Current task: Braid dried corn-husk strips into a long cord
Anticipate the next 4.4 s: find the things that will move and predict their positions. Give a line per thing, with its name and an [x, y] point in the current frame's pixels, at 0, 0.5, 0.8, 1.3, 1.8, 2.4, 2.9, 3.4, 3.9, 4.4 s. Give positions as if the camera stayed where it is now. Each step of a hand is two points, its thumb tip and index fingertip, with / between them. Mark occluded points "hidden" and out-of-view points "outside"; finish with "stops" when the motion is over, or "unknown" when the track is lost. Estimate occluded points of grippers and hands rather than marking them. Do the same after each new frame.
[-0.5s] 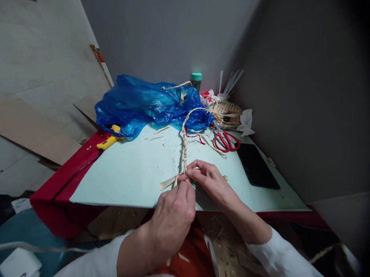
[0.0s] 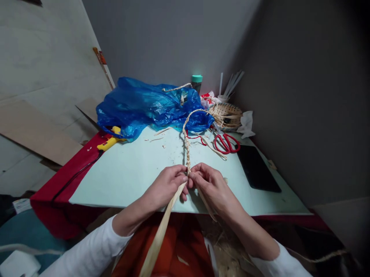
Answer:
left hand: [191, 177]/[193, 179] [192, 175]/[184, 187] [193, 175]/[195, 183] [187, 176]/[188, 181] [179, 175]/[179, 180] [182, 185]/[184, 194] [176, 178]/[176, 186] [188, 179]/[182, 182] [188, 180]/[183, 183] [187, 183]/[180, 180]
right hand: [191, 171]/[191, 178] [207, 188]/[199, 186] [198, 202]/[187, 203] [186, 174]/[182, 174] [183, 176]/[182, 183] [184, 176]/[179, 182] [183, 176]/[181, 176] [184, 182]/[184, 179] [188, 194]/[185, 195] [186, 179]/[183, 187]

